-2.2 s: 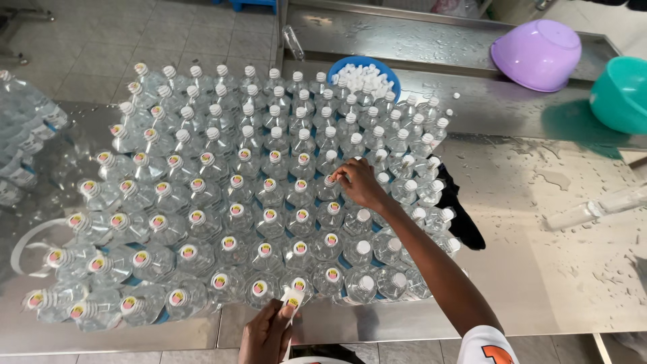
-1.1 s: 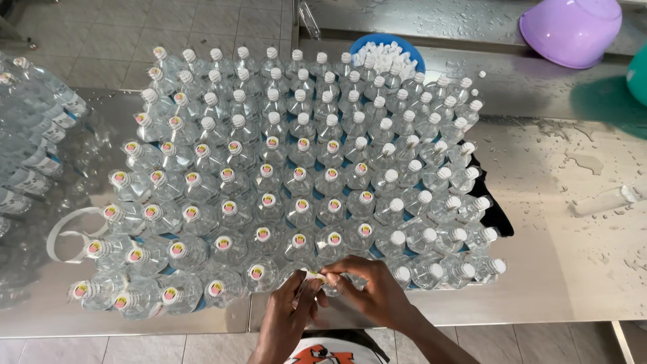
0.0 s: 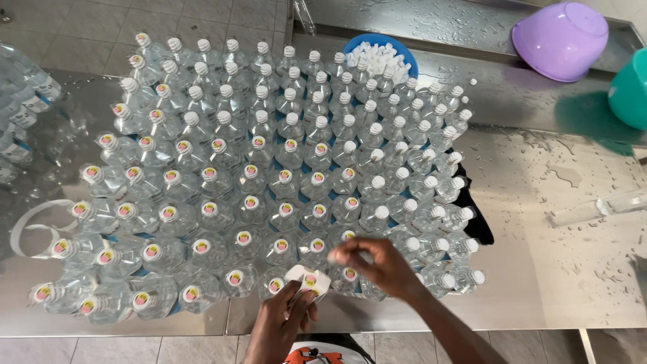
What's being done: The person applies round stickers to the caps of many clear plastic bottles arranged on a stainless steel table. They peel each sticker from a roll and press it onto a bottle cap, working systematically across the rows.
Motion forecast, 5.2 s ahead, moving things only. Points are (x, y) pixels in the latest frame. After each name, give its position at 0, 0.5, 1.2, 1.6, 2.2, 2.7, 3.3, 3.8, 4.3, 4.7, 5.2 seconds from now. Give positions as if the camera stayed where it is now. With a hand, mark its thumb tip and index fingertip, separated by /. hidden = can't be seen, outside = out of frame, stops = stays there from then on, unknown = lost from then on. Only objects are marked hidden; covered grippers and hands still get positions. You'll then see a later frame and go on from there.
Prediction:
strip of round stickers: (311, 281) (294, 288) (297, 286) (297, 288) (276, 304) (214, 342) (197, 353) (193, 356) (186, 353) (189, 351) (223, 352)
round pink and yellow sticker: (334, 257) (351, 144) stops
left hand: (310, 293)/(309, 310) (296, 300)/(301, 319) (301, 297)/(304, 313) (300, 298)/(303, 314) (278, 314)/(286, 325) (220, 352)/outside (201, 363)/outside outside outside outside outside
right hand: (339, 259)/(333, 259) (356, 142)/(355, 141) (349, 149)/(349, 146) (361, 140)/(351, 146) (296, 180)/(284, 139) (263, 179)/(249, 139) (258, 215)/(243, 173) (253, 244)/(235, 198) (249, 293)/(225, 242) (253, 322)/(229, 265) (286, 309)/(278, 252)

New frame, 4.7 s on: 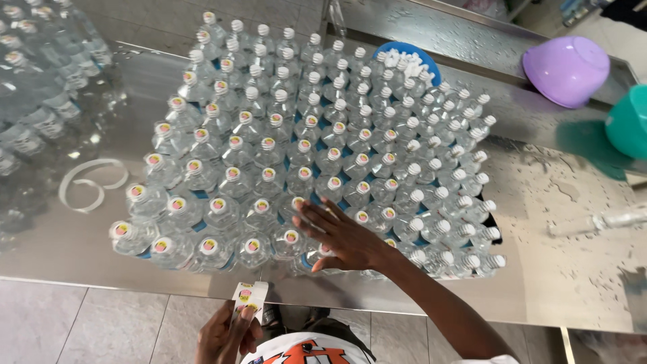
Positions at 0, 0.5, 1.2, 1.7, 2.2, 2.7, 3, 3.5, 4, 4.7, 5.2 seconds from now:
strip of round stickers: (247, 296) (282, 297) (361, 305) (415, 324) (448, 312) (430, 290) (418, 287) (405, 292) (401, 282) (403, 276) (402, 277)
round pink and yellow sticker: hidden hidden hidden hidden (461, 315) (444, 301) (427, 299) (415, 304) (425, 257) stops
left hand: (248, 310)/(256, 320) (281, 307)/(295, 319) (364, 315)/(373, 323) (423, 332)/(425, 350) (450, 319)/(445, 334) (439, 304)/(436, 316) (423, 301)/(420, 311) (407, 304)/(403, 315) (403, 293)/(400, 307) (406, 287)/(404, 301) (406, 287)/(404, 301)
right hand: (314, 270)/(294, 219) (340, 265)/(335, 214) (388, 269)/(399, 218) (399, 260)/(404, 215) (471, 331)/(468, 317) (448, 309)/(439, 298) (435, 301)/(424, 293) (422, 303)/(412, 299) (435, 260)/(430, 254) (426, 263)/(425, 258) (425, 263)/(419, 257)

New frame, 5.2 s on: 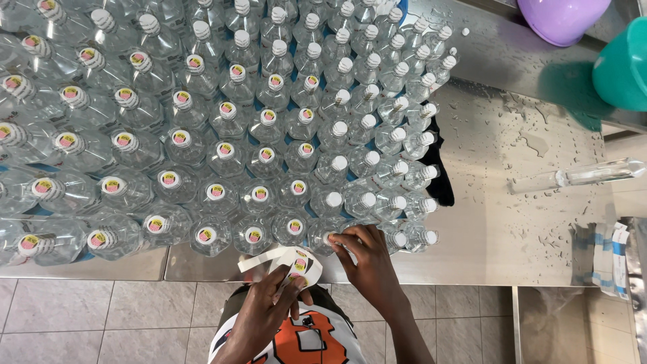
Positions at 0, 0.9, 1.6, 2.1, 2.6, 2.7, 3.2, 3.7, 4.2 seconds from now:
strip of round stickers: (300, 266) (298, 262) (300, 264) (302, 264) (308, 263) (309, 262) (313, 257) (305, 257) (291, 258)
round pink and yellow sticker: hidden hidden (320, 274) (324, 272) (330, 269) (331, 269) (333, 263) (346, 245) (337, 198)
left hand: (301, 279)/(299, 295) (309, 271)/(287, 286) (318, 277)/(298, 289) (323, 279)/(314, 290) (322, 274)/(329, 271) (324, 274)/(330, 274) (328, 270)/(334, 269) (323, 268)/(325, 271) (311, 269)/(313, 272)
right hand: (333, 248)/(330, 238) (329, 275)/(330, 262) (323, 288)/(321, 273) (330, 284)/(328, 277) (336, 274)/(332, 271) (338, 273)/(332, 270) (339, 267)/(333, 264) (354, 250)/(351, 246) (346, 201)/(347, 197)

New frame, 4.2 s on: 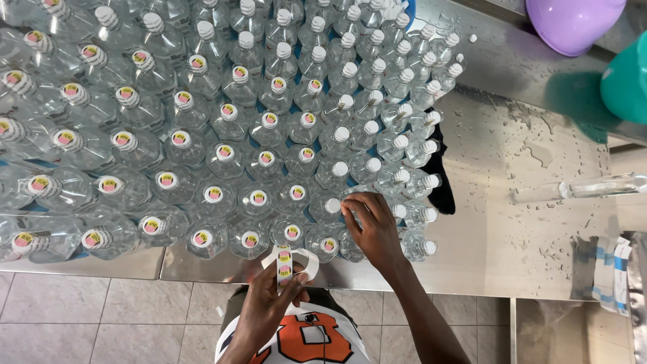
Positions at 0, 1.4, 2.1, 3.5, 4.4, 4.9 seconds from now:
strip of round stickers: (284, 265) (277, 264) (277, 268) (302, 275) (316, 269) (292, 266)
round pink and yellow sticker: hidden hidden (308, 280) (319, 280) (341, 272) (341, 169)
left hand: (304, 276)/(306, 280) (296, 275)/(296, 277) (305, 283)/(298, 278) (316, 287)/(319, 272) (332, 276)/(335, 272) (307, 272)/(312, 271)
right hand: (343, 209)/(343, 204) (335, 227)/(332, 210) (316, 285)/(309, 272) (325, 289)/(322, 276) (346, 275)/(343, 273) (352, 175)/(351, 171)

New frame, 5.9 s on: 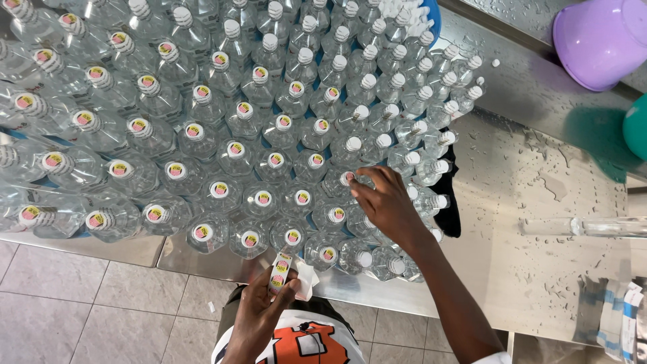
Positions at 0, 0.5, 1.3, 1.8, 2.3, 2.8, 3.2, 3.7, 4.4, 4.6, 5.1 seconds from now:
strip of round stickers: (280, 273) (281, 271) (89, 343) outside outside (15, 283) (44, 277) outside (81, 303) (126, 314) (180, 305)
long white backing paper strip: hidden hidden (111, 278) outside outside outside outside outside stops
round pink and yellow sticker: (348, 179) (348, 178) hidden hidden hidden hidden hidden hidden (333, 182) stops
round pink and yellow sticker: hidden hidden hidden hidden hidden hidden hidden hidden (88, 290) (139, 306) (192, 297)
left hand: (295, 282)/(299, 283) (298, 281)/(300, 277) (70, 347)/(111, 327) outside outside (21, 306)/(33, 301) (51, 296)/(61, 292) outside/(21, 276) (62, 322)/(102, 309) (113, 319)/(140, 313) (182, 306)/(198, 299)
right hand: (356, 194)/(351, 185) (349, 200)/(350, 175) (30, 211)/(43, 223) outside outside outside outside outside (58, 322)/(55, 273) (111, 326)/(115, 297) (182, 315)/(182, 299)

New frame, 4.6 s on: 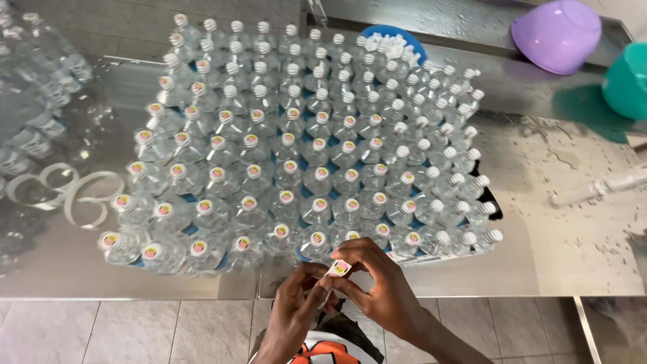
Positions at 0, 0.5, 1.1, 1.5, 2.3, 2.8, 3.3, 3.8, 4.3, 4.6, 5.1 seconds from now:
strip of round stickers: (334, 275) (364, 265) (415, 258) (420, 249) (413, 247) (434, 246) (438, 246) (441, 246) (443, 244) (452, 240) (451, 262)
round pink and yellow sticker: (341, 268) (370, 257) (420, 251) (441, 225) (450, 230) (449, 232) (447, 234) (448, 236) (453, 233) (457, 230) (463, 227)
left hand: (327, 280)/(333, 281) (362, 267)/(365, 266) (416, 255)/(417, 257) (418, 253)/(416, 254) (415, 243)/(414, 247) (437, 234)/(441, 239) (439, 235)/(443, 243) (443, 234)/(446, 242) (447, 233)/(448, 232) (456, 237)/(453, 247) (451, 257)/(454, 259)
right hand: (330, 283)/(331, 259) (374, 265)/(373, 252) (427, 253)/(419, 248) (448, 227)/(441, 225) (459, 234)/(458, 229) (454, 237)/(455, 233) (451, 239)/(451, 235) (453, 244)/(449, 236) (453, 248)/(450, 235) (467, 245)/(472, 232) (462, 258)/(460, 250)

